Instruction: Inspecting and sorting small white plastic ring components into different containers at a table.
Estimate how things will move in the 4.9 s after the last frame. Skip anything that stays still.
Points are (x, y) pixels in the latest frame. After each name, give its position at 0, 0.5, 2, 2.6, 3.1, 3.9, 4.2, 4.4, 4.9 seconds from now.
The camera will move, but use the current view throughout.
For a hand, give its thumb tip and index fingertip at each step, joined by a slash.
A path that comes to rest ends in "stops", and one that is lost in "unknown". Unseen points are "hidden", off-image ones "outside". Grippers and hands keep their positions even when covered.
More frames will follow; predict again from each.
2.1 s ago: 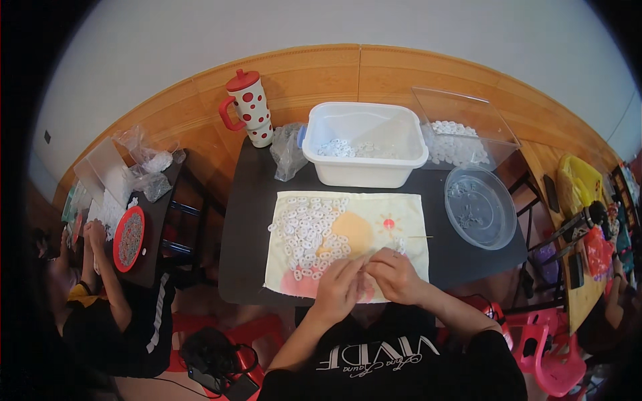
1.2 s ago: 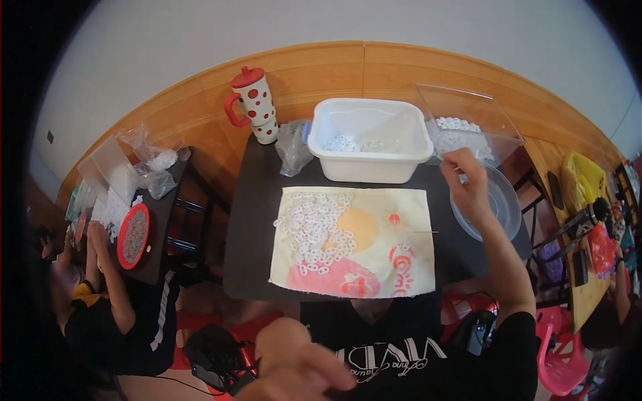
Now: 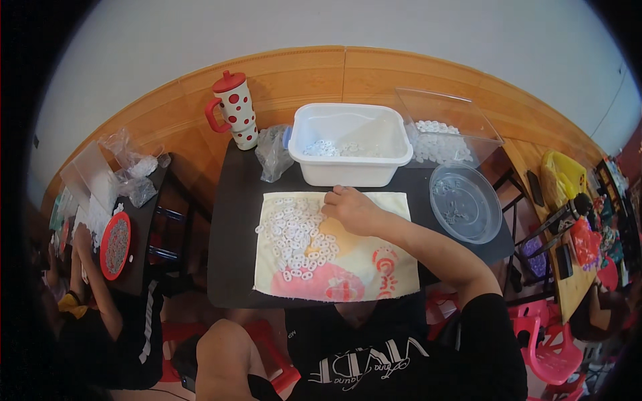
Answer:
white plastic ring: hidden (390, 221) (370, 260) (350, 270) (351, 266) (360, 265) stops
right hand: (338, 215)/(331, 215) (396, 228)/(392, 223) (376, 263)/(370, 258) (444, 212)/(441, 207) (453, 204)/(450, 200) (452, 201)/(454, 200) (460, 200)/(459, 196) (462, 207)/(457, 201) (458, 207)/(456, 206)

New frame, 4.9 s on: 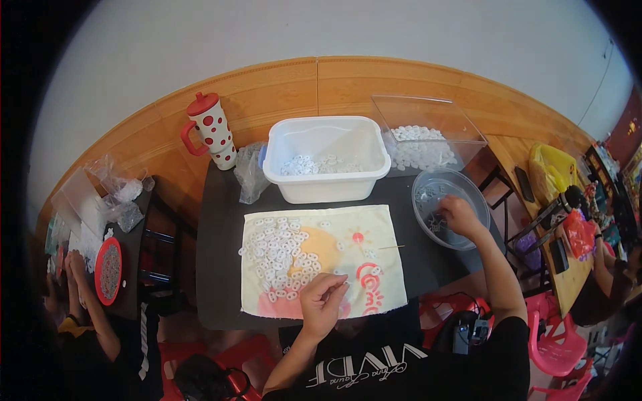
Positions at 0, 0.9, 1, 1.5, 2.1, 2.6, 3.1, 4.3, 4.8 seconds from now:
white plastic ring: (341, 247) (341, 247) (341, 247) (341, 247) (341, 247) (342, 244) (345, 259) (342, 275) hidden
right hand: (445, 212)/(442, 211) (361, 273)/(357, 270) (354, 275)/(351, 272) (351, 279)/(350, 277) (349, 281)/(345, 275) (353, 244)/(345, 239) (350, 263)/(347, 259) (349, 278)/(344, 274) (355, 284)/(347, 283)

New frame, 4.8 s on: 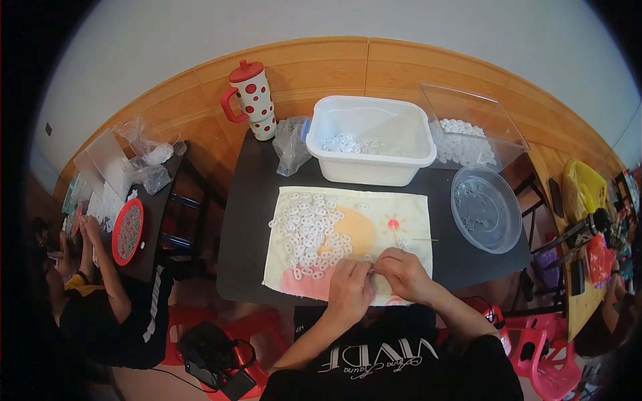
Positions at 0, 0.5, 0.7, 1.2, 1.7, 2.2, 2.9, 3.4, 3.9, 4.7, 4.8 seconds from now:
right hand: (383, 272)/(376, 270) (382, 281)/(374, 275) (381, 282)/(377, 278) (383, 286)/(378, 280) (380, 278)/(377, 274) (385, 266)/(380, 265) (378, 269)/(376, 264) (387, 261)/(381, 260) (381, 270)/(379, 266) (382, 277)/(375, 272) (380, 280)/(378, 275)

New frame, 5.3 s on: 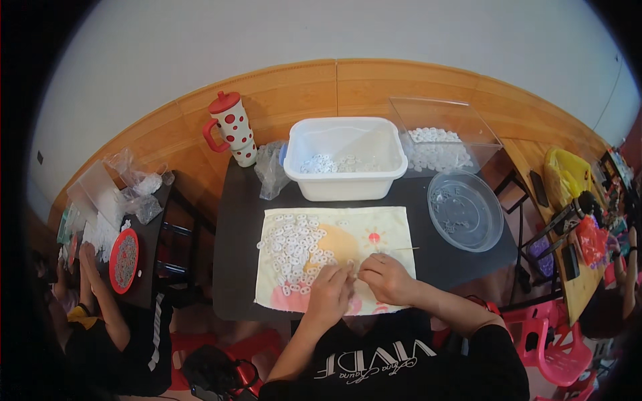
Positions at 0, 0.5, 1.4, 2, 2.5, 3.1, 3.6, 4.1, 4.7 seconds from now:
small metal clip: hidden hidden hidden hidden hidden (396, 254) (366, 267) (363, 271) (358, 272)
left hand: (348, 284)/(351, 276) (347, 287)/(350, 277) (347, 282)/(348, 277) (349, 286)/(351, 278) (353, 278)/(357, 267) (365, 269)/(366, 264) (357, 273)/(362, 271) (357, 276)/(362, 272) (354, 274)/(357, 274)
right hand: (367, 285)/(364, 281) (420, 157)/(420, 158) (378, 270)/(374, 264) (461, 204)/(458, 201) (448, 210)/(446, 208) (399, 257)/(401, 257) (372, 267)/(371, 266) (369, 269)/(367, 269) (363, 270)/(363, 270)

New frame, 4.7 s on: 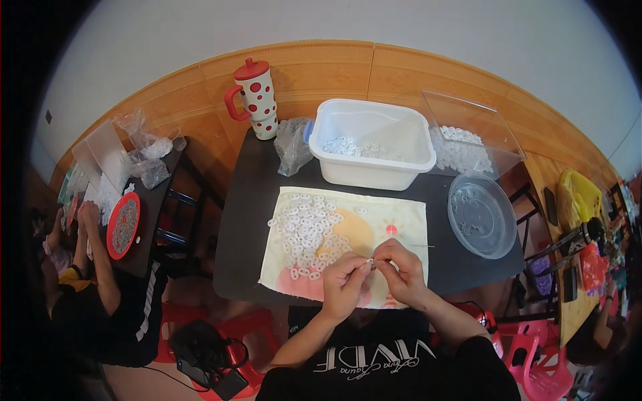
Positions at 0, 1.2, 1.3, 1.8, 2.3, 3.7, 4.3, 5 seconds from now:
white plastic ring: (370, 261) (367, 256) (365, 254) (352, 251) (368, 265) (366, 266) hidden hidden
white plastic ring: hidden hidden hidden hidden (377, 250) (367, 265) hidden hidden
left hand: (368, 265)/(371, 265) (359, 260)/(364, 248) (360, 257)/(364, 246) (344, 254)/(348, 241) (363, 268)/(365, 249) (359, 270)/(363, 254) (359, 275)/(369, 256) (359, 278)/(363, 271)
right hand: (378, 261)/(379, 261) (375, 261)/(375, 259) (372, 260)/(373, 258) (370, 277)/(368, 267) (381, 252)/(377, 247) (374, 268)/(370, 263) (377, 270)/(372, 266) (379, 280)/(373, 276)

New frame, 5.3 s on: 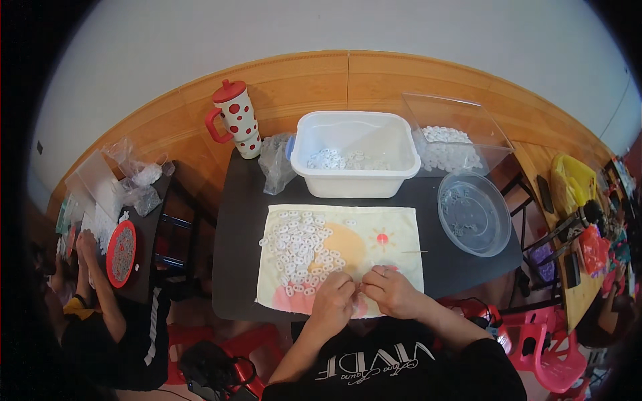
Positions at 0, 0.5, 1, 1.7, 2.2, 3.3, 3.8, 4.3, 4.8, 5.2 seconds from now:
white plastic ring: hidden hidden (362, 278) (425, 179) hidden hidden hidden hidden hidden hidden
white plastic ring: hidden hidden (363, 277) (425, 179) hidden hidden hidden hidden hidden hidden
left hand: (353, 293)/(355, 289) (356, 295)/(357, 288) (358, 289)/(356, 273) (367, 291)/(364, 278) (374, 300)/(373, 290) (363, 286)/(362, 275) (358, 282)/(358, 275) (357, 282)/(359, 271) (359, 281)/(360, 266) (362, 283)/(364, 268)
right hand: (374, 298)/(367, 291) (375, 300)/(368, 293) (370, 279)/(369, 277) (434, 180)/(434, 179) (342, 260)/(333, 255) (372, 276)/(372, 272) (485, 208)/(482, 202) (492, 213)/(490, 210) (376, 274)/(374, 272) (374, 275)/(372, 273)

